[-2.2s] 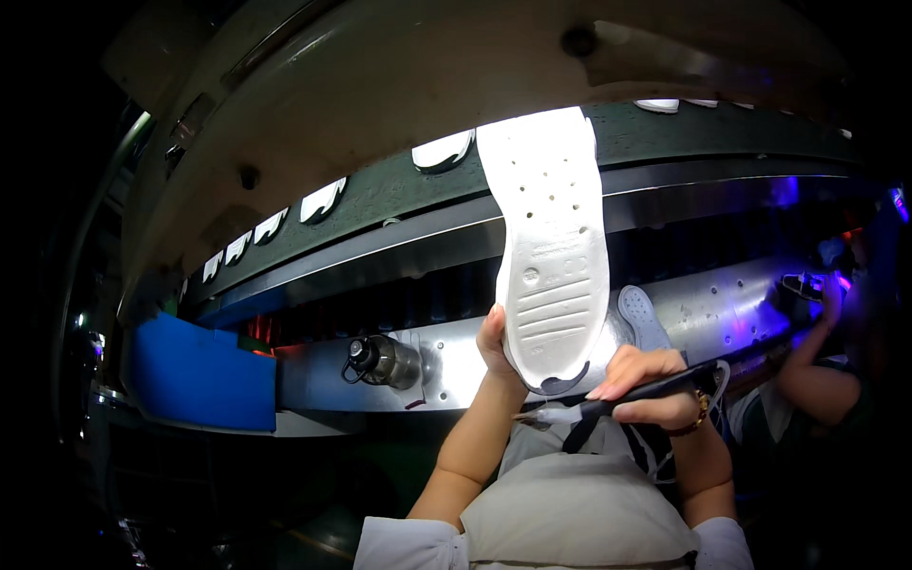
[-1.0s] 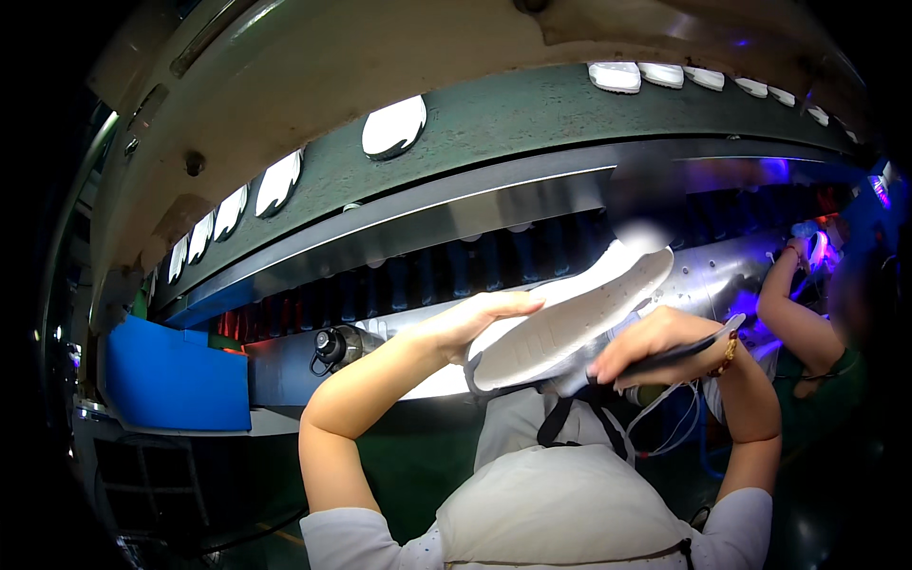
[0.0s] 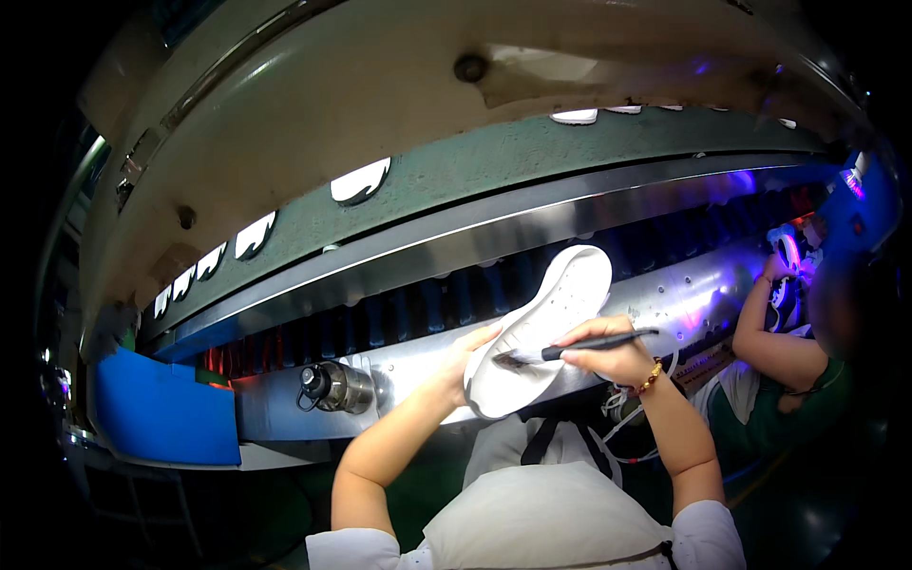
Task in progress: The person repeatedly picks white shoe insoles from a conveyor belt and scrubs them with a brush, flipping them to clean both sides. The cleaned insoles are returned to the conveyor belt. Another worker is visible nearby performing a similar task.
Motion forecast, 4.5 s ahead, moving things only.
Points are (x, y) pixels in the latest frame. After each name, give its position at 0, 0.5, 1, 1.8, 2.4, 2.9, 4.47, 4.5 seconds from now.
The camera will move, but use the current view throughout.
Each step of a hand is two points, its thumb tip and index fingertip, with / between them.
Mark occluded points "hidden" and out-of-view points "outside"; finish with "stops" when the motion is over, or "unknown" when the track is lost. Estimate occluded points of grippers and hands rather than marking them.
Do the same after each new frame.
black-handled brush: (573, 346) (592, 384) (635, 352) (645, 333) (657, 325) (581, 292) (603, 392) (607, 384)
white shoe sole with black tip: (542, 332) (547, 335) hidden hidden (389, 171) stops
white shoe sole with black tip: hidden hidden hidden (541, 213) (551, 358) (552, 349) (510, 308) (509, 305)
left hand: (494, 326)/(525, 326) (503, 327)/(531, 332) (507, 170)/(538, 172) (529, 254)/(488, 232) (489, 333)/(577, 328) (502, 334)/(567, 323) (441, 312)/(521, 280) (438, 311)/(520, 276)
right hand: (577, 353)/(568, 340) (598, 381)/(594, 371) (650, 356)/(647, 346) (664, 335)/(661, 328) (661, 333)/(659, 313) (576, 290)/(575, 282) (595, 396)/(587, 381) (601, 388)/(593, 371)

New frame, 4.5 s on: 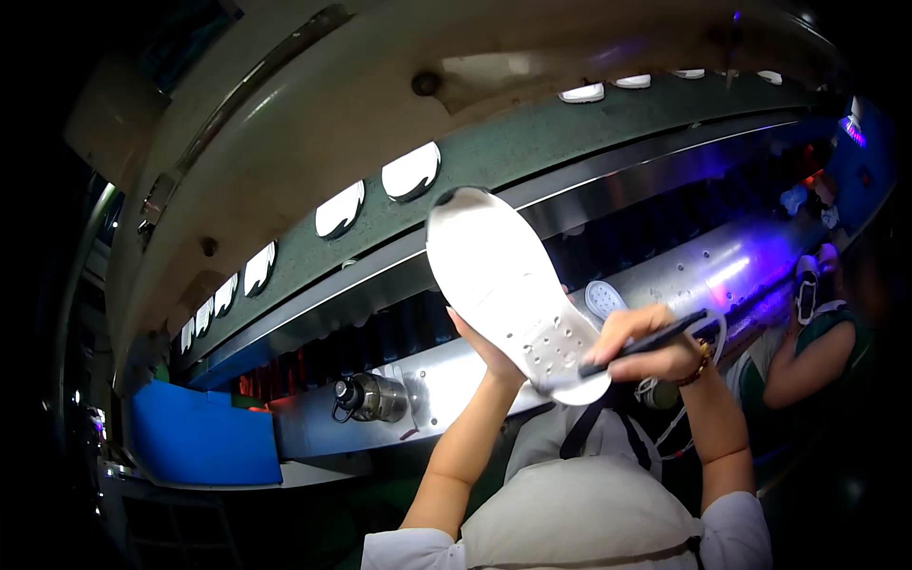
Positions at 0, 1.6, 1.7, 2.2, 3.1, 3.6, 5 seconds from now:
black-handled brush: (613, 359) (592, 369) (607, 348) (628, 370) (638, 369) (619, 376) (633, 378)
white shoe sole with black tip: (513, 295) (482, 249) (490, 250) (577, 275) (553, 347) (515, 338) (490, 297)
left hand: (445, 307)/(521, 266) (444, 315)/(522, 258) (450, 313)/(525, 257) (504, 313)/(547, 306) (487, 338)/(531, 341) (448, 314)/(509, 283) (402, 291)/(473, 232)
right hand: (608, 364)/(597, 348) (588, 385)/(580, 366) (594, 366)/(588, 346) (624, 388)/(608, 376) (636, 382)/(624, 372) (619, 381)/(613, 368) (626, 385)/(619, 373)

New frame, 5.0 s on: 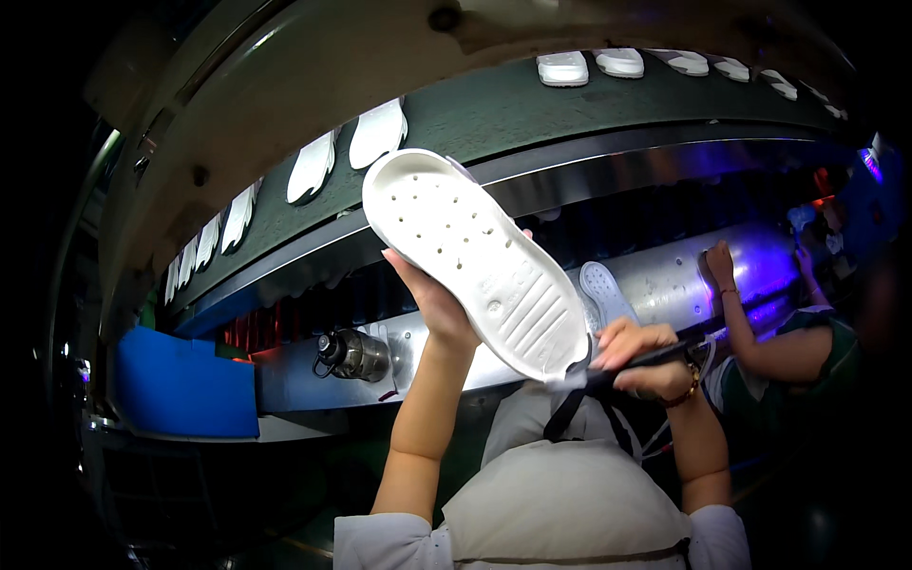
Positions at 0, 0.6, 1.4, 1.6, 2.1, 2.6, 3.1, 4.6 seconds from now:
black-handled brush: (616, 368) (585, 380) (606, 365) (612, 356) (634, 348) (608, 318) (676, 315) (690, 322)
white shoe sole with black tip: (477, 265) (488, 227) (573, 309) (565, 317) (547, 325) (564, 316) (537, 209) hidden
left hand: (387, 250)/(467, 196) (446, 280)/(504, 248) (537, 297)/(559, 304) (536, 305)/(555, 314) (514, 318)/(528, 326) (522, 314)/(552, 319) (470, 228)/(516, 216) (569, 182)/(561, 160)
right hand: (608, 374)/(602, 361) (583, 381)/(577, 363) (600, 384)/(585, 375) (608, 376)/(595, 370) (626, 353)/(613, 346) (606, 322)/(600, 313) (675, 322)/(670, 312) (695, 322)/(695, 316)

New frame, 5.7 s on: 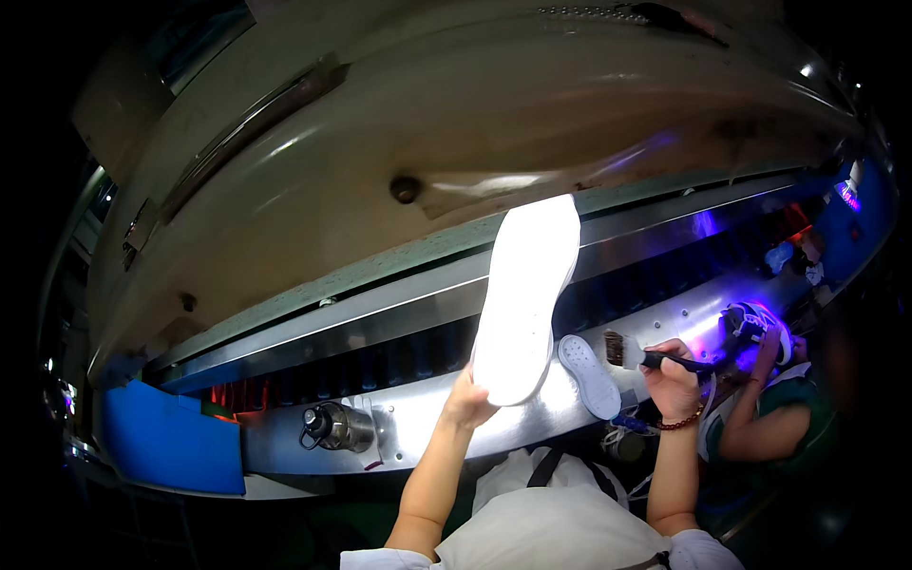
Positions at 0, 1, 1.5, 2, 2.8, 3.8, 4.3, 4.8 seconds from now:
black-handled brush: (656, 359) (532, 441) (551, 444) (572, 436) (573, 430) (550, 427) (556, 415) (589, 445)
white shoe sole with black tip: (523, 299) (488, 388) (517, 407) (510, 384) (462, 347) (459, 326) (481, 316) (556, 371)
left hand: (479, 387)/(507, 343) (445, 397)/(487, 371) (461, 400)/(532, 382) (440, 391)/(514, 356) (393, 373)/(478, 315) (412, 379)/(498, 333) (432, 366)/(512, 331) (502, 388)/(534, 380)
right hand: (666, 365)/(661, 348) (519, 441)/(516, 431) (540, 446)/(533, 433) (564, 453)/(560, 441) (573, 444)/(568, 427) (545, 446)/(539, 433) (549, 438)/(542, 423) (585, 459)/(569, 453)

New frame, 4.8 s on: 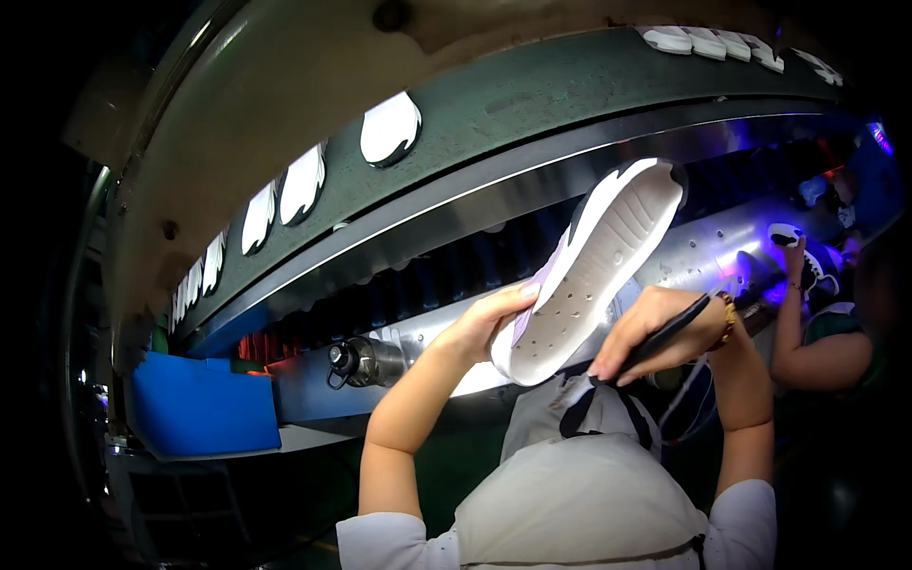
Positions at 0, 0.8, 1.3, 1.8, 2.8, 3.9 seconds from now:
black-handled brush: (630, 358) (635, 312) (648, 361) (595, 366) (610, 359) (603, 298)
white shoe sole with black tip: (590, 274) (566, 311) (547, 314) (528, 289) (484, 262) (540, 202)
left hand: (531, 292)/(567, 286) (496, 309)/(529, 313) (436, 271)/(503, 281) (458, 272)/(522, 244) (400, 256)/(460, 210) (459, 259)/(521, 232)
right hand: (626, 375)/(609, 367) (640, 340)/(625, 329) (651, 366)/(642, 350) (588, 363)/(586, 356) (611, 370)/(602, 351) (606, 321)/(597, 303)

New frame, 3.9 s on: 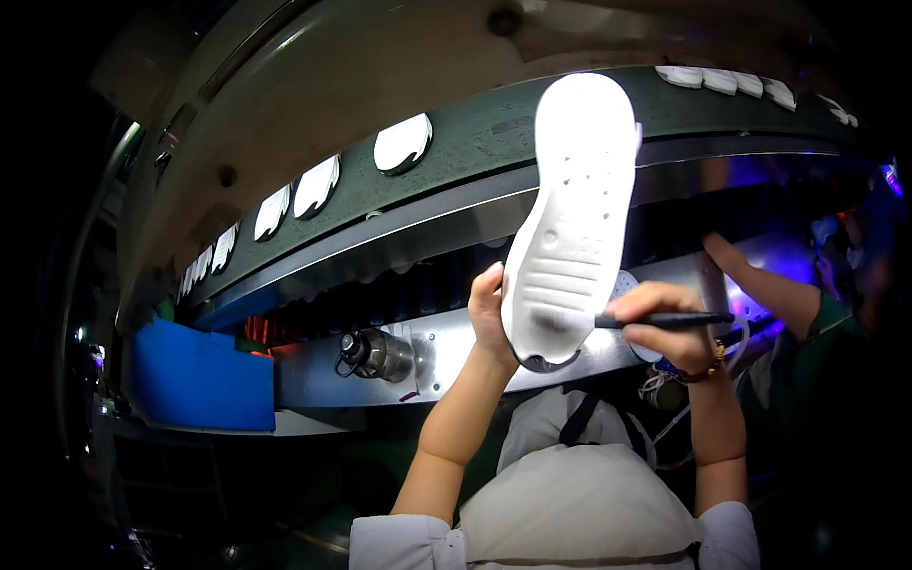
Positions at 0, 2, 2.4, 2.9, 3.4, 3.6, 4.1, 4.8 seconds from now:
black-handled brush: (624, 321) (629, 352) (629, 318) (727, 320) (691, 332) (697, 341) (674, 330) (714, 315)
white shoe sole with black tip: (573, 224) (589, 327) (594, 322) (632, 171) (619, 139) (614, 128) (603, 106) (603, 106)
white shoe sole with black tip: hidden hidden hidden hidden hidden hidden (661, 148) (593, 341)
left hand: (491, 270)/(551, 250) (536, 318)/(558, 324) (554, 317)/(581, 321) (564, 155)/(612, 152) (713, 111)/(695, 90) (679, 107)/(671, 86) (637, 165)/(630, 151) (549, 288)/(603, 299)
right hand: (624, 342)/(618, 325) (634, 360)/(621, 348) (623, 317)/(624, 304) (737, 330)/(733, 321) (705, 338)/(699, 333) (701, 342)/(695, 336) (685, 336)/(680, 330) (715, 328)/(719, 317)

